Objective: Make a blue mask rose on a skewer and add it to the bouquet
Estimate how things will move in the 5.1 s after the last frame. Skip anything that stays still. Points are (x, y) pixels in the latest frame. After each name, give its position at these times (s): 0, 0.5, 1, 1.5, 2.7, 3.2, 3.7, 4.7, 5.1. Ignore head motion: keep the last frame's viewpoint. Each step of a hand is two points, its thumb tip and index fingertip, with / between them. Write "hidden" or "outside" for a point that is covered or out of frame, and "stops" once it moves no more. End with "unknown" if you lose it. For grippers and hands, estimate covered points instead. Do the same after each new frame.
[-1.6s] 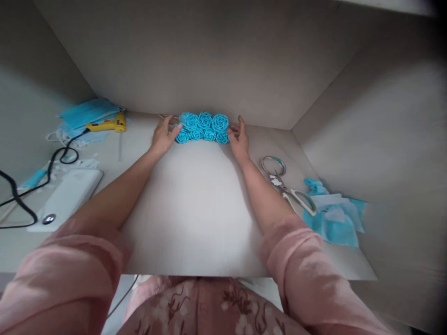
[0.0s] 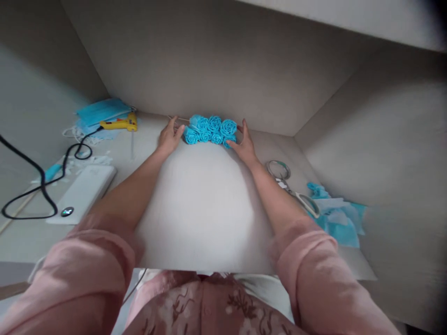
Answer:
white-handled scissors: (300, 198) (300, 198) (300, 198) (300, 198) (300, 198) (300, 198) (300, 198) (307, 190) (300, 190)
left hand: (184, 124)/(178, 117) (183, 130)/(184, 124) stops
right hand: (226, 138)/(240, 118) (207, 145)/(202, 144) (209, 142)/(204, 138) (231, 145)/(229, 145) (228, 147)/(226, 151) (222, 150)/(225, 159) (235, 167)/(233, 171) (302, 193)/(310, 176) (296, 190)/(302, 178)

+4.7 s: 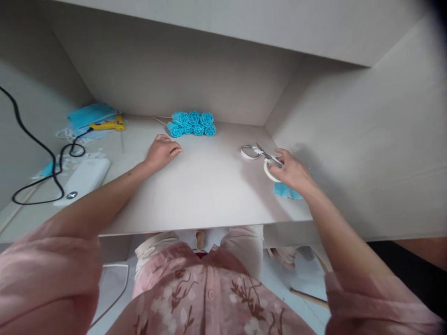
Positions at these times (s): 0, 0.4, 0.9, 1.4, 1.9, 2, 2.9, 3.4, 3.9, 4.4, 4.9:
white-handled scissors: (271, 162) (267, 163) (268, 155) (241, 172) stops
left hand: (181, 149)/(180, 154) (176, 146)/(174, 151) (191, 156)/(197, 154) (201, 167)/(207, 167) (192, 149)/(198, 143) (191, 146)/(198, 140) (191, 147)/(196, 147) (196, 160)/(200, 157) stops
right hand: (268, 165)/(274, 152) (264, 164)/(270, 155) (269, 147)/(256, 154) (240, 172)/(243, 162) (207, 150)/(204, 144) (201, 145)/(198, 139) unknown

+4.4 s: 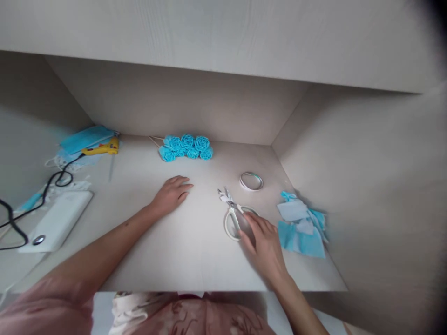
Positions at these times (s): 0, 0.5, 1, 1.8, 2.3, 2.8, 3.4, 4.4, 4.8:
white-handled scissors: (235, 212) (235, 212) (235, 212) (235, 212) (235, 212) (235, 212) (235, 212) (235, 212) (243, 222)
pile of blue and white mask scraps: (302, 226) (302, 226) (302, 226) (302, 226) (291, 224) (285, 205) (197, 212) (166, 219) (166, 219)
left hand: (185, 191)/(192, 187) (187, 189)/(194, 184) (188, 188)/(195, 184) (189, 188)/(195, 183) (186, 188)/(191, 181) (185, 190)/(190, 182) (178, 177)/(183, 172) (187, 202)/(194, 202) (186, 194)/(193, 186)
right hand: (242, 230)/(242, 215) (241, 221)/(243, 208) (243, 220)/(245, 208) (242, 221)/(246, 207) (291, 226)/(298, 206) (283, 205)/(284, 197) (195, 203)/(196, 191) (233, 210)/(234, 195) (249, 228)/(255, 208)

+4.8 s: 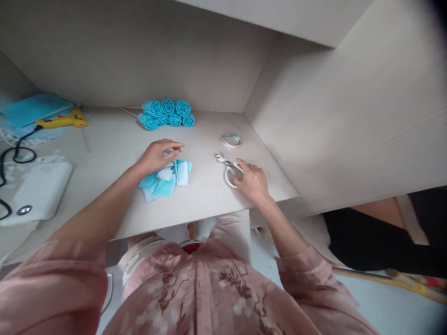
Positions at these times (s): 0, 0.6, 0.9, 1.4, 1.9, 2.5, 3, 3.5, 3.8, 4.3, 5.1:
pile of blue and white mask scraps: (165, 179) (165, 179) (165, 179) (165, 179) (165, 179) (168, 176) (175, 188) stops
small crumpled blue mask piece: (156, 155) (156, 155) (156, 155) (156, 155) (156, 155) (156, 155) (156, 155) (156, 155) (178, 160) (180, 144) (187, 139)
left hand: (179, 151)/(184, 147) (166, 140)/(170, 139) (163, 140)/(166, 138) (156, 134)/(160, 138) (151, 130)/(157, 134) (168, 142)/(173, 141) (169, 140)/(179, 137) (180, 151)/(179, 163) (187, 169)/(177, 175) (169, 141)/(170, 149) (181, 161)/(183, 163)
right hand: (236, 175)/(238, 160) (238, 149)/(234, 143) (228, 146)/(226, 147) (252, 140)/(250, 137) (241, 144)/(239, 137) (180, 147)/(179, 153) (189, 155)/(187, 159) (183, 162)/(179, 164) (185, 160)/(184, 163) (189, 145)/(189, 147) (195, 141)/(195, 144)

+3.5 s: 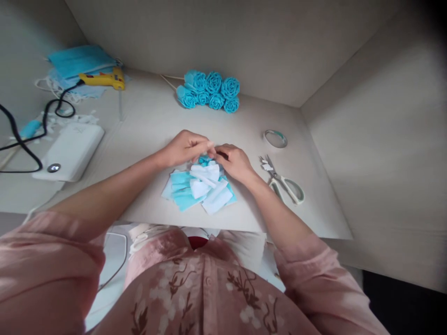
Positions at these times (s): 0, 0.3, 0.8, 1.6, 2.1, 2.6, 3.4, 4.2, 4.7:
small crumpled blue mask piece: (205, 161) (213, 154) (222, 138) (232, 132) (224, 135) (214, 138) stops
left hand: (219, 144)/(211, 156) (220, 167)/(205, 169) (206, 126)/(204, 137) (214, 155)/(215, 157) (217, 139)/(210, 150) (213, 140)/(206, 144) (217, 141)/(206, 150) stops
right hand: (214, 155)/(208, 154) (216, 152)/(214, 155) (227, 137)/(226, 139) (235, 133)/(233, 137) (229, 136)/(226, 138) (224, 141)/(219, 135) (220, 143)/(215, 145) (230, 134)/(221, 135) (222, 144)/(216, 146)

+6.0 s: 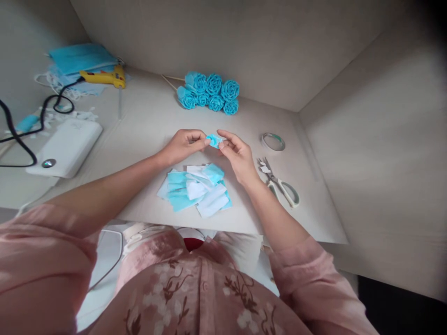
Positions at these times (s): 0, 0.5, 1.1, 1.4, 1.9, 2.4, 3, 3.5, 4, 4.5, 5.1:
left hand: (213, 141)/(202, 149) (214, 144)/(202, 149) (215, 143)/(202, 149) (214, 146)/(199, 150) (210, 144)/(200, 148) (210, 145)/(206, 149) (212, 137)/(208, 142) (207, 139)/(200, 145) (209, 139)/(201, 146) (217, 142)/(204, 148) (211, 148)/(210, 146)
right hand: (218, 142)/(215, 133) (219, 141)/(218, 132) (216, 146)/(215, 147) (219, 144)/(218, 150) (230, 133)/(222, 132) (213, 147)/(213, 135) (219, 142)/(219, 129) (225, 137)/(217, 129) (216, 151)/(212, 135) (222, 147)/(218, 144) (217, 146)/(215, 148)

